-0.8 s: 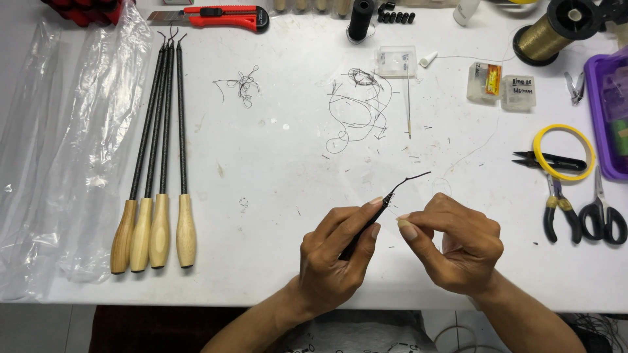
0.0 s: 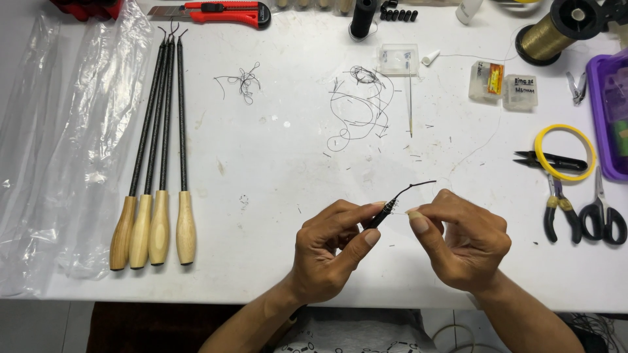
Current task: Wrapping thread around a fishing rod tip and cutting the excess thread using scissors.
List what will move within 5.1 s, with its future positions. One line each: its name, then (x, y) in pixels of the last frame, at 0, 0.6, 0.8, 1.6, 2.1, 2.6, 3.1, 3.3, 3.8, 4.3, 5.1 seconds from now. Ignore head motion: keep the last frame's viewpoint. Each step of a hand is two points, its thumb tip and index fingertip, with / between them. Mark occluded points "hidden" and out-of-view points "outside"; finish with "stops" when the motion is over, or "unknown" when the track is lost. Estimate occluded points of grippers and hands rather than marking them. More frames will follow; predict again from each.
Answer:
black fishing rod with thread-wrapped tip: (365, 231) (362, 232) (347, 245) (329, 232) (331, 228) stops
thin wooden skewer with dark tip: (410, 106) (410, 106) (410, 106) (410, 106) (427, 79) (441, 57) (447, 60) (446, 63) (444, 64) (444, 64) (447, 60)
left hand: (374, 235)/(378, 206) (371, 233)/(374, 205) (380, 240)/(371, 202) (351, 216)/(351, 185) stops
right hand: (415, 214)/(416, 216) (382, 231)/(382, 231) (376, 241)/(375, 245) (390, 222)/(389, 205) (394, 100)/(400, 91) (433, 54)/(433, 50) (442, 51)/(425, 56) (437, 55)/(420, 57) (431, 56)/(414, 61) (431, 57)/(413, 63) (439, 53)/(422, 56)

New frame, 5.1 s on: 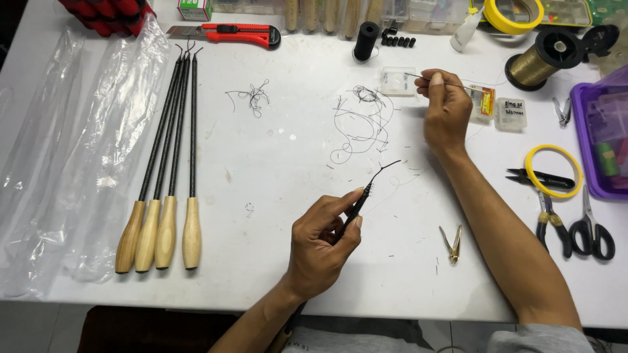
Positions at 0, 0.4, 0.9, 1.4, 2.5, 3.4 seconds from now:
black fishing rod with thread-wrapped tip: (341, 232) (344, 253) (356, 259) (356, 258) (325, 254) (355, 237)
thin wooden skewer with dark tip: (444, 82) (485, 193) (487, 271) (495, 271) (418, 110) (427, 127)
left hand: (359, 219)/(360, 193) (369, 232)/(373, 202) (382, 239)/(392, 211) (383, 239)/(392, 212) (343, 247)/(352, 218) (383, 224)/(406, 194)
right hand: (437, 75)/(421, 78) (482, 188)/(475, 173) (470, 256)/(450, 244) (479, 261)/(461, 247) (433, 134)/(412, 97) (465, 214)/(401, 169)

